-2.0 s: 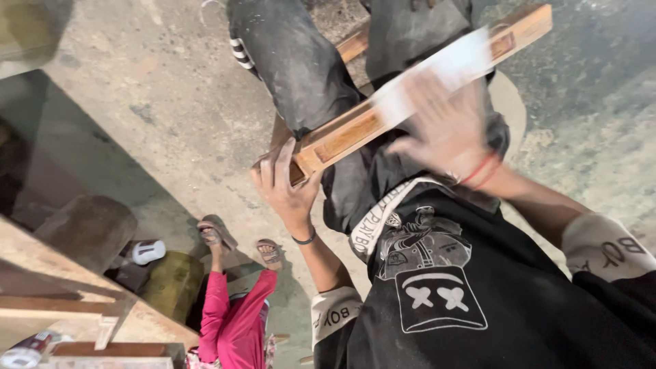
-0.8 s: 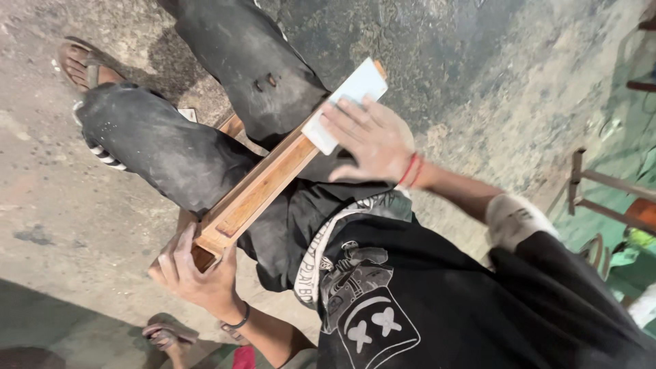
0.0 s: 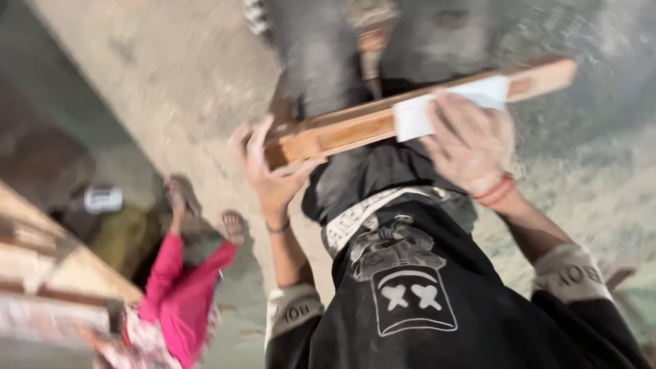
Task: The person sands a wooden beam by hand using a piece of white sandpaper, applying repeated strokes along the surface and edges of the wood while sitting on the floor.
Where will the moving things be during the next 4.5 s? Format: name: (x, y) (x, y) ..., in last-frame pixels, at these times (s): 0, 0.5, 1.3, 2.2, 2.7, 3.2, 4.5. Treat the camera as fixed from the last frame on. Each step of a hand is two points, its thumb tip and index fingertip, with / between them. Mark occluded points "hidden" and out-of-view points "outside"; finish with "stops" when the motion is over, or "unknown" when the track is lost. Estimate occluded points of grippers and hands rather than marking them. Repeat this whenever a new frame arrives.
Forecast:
white sandpaper sheet: (451, 106) (288, 146) (311, 130) (448, 120) (467, 143) (471, 138) (443, 133)
wooden beam with attached frame: (418, 115) (409, 116) (406, 118) (411, 125) (407, 127) (409, 126) (413, 122)
left hand: (314, 161)/(267, 123) (194, 193)/(213, 113) (221, 139)/(272, 118) (248, 144)/(286, 131) (243, 143)/(270, 120) (252, 160)/(261, 140) (371, 162)/(365, 150)
right hand: (426, 139)/(430, 111) (274, 212)/(260, 155) (292, 193)/(277, 136) (382, 178)/(408, 117) (457, 161)/(448, 148) (462, 145)/(448, 128) (450, 162)/(442, 148)

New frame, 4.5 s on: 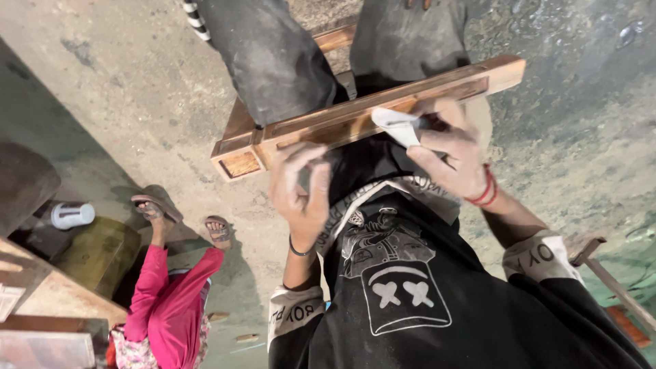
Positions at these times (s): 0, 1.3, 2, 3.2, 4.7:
white sandpaper sheet: (400, 126) (392, 124) (337, 148) (321, 157) (452, 116)
left hand: (329, 161)/(322, 150) (226, 136)/(235, 136) (219, 133)/(232, 140) (221, 125)/(233, 131) (213, 120)/(224, 124)
right hand: (409, 155)/(400, 141) (372, 135)/(343, 122) (310, 158)/(297, 134) (305, 174)/(288, 153) (420, 121)/(414, 111)

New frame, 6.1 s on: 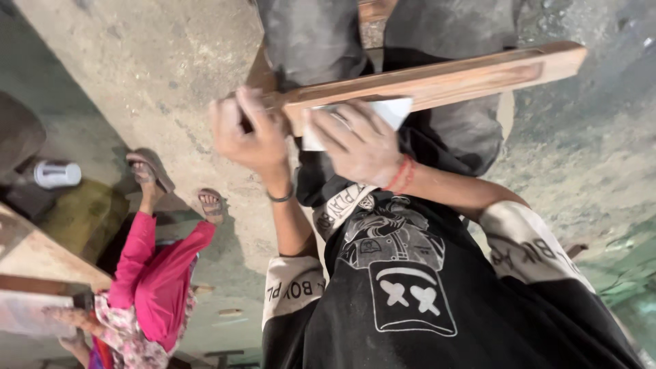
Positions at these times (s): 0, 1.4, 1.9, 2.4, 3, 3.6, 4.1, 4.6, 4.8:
white sandpaper sheet: (355, 123) (502, 107) (492, 98) (454, 95) (562, 100) (506, 119) (521, 76) (484, 95) (487, 90)
wooden beam with attached frame: (415, 90) (395, 99) (393, 91) (399, 89) (417, 74) (438, 69) (436, 68) (422, 72) (421, 69)
left hand: (238, 90)/(253, 95) (229, 80)/(243, 87) (224, 78)/(237, 81) (231, 84)/(240, 88) (283, 65)/(274, 64) (485, 115)/(484, 102) (442, 56)/(437, 39) (439, 47)/(426, 30) (440, 39)/(425, 26)
right hand: (337, 136)/(321, 117) (464, 119)/(456, 100) (462, 98)/(457, 85) (418, 103)/(416, 76) (572, 96)/(569, 83) (482, 136)/(487, 117) (527, 82)/(531, 56) (501, 88)/(505, 70) (501, 82)/(507, 67)

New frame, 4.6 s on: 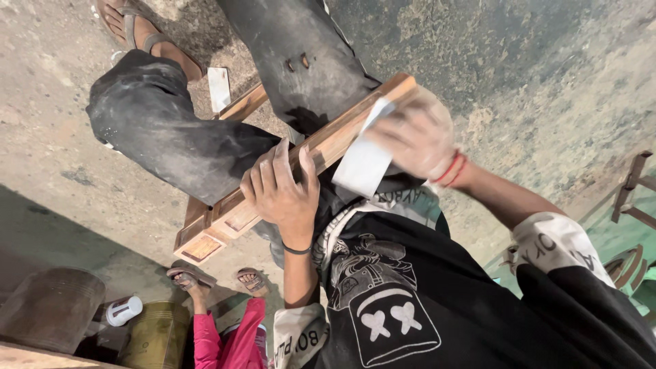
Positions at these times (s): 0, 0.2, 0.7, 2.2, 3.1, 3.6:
white sandpaper sheet: (367, 152) (369, 144) (366, 146) (394, 107) (379, 116) (357, 130)
left hand: (301, 144)/(283, 138) (297, 139)/(280, 137) (293, 135)/(279, 136) (291, 133)/(276, 132) (294, 133)/(279, 135) (297, 129)/(281, 135)
right hand: (380, 138)/(369, 128) (379, 131)/(373, 123) (380, 135)/(368, 124) (396, 111)/(384, 98) (373, 123)/(372, 109) (369, 119)/(360, 106)

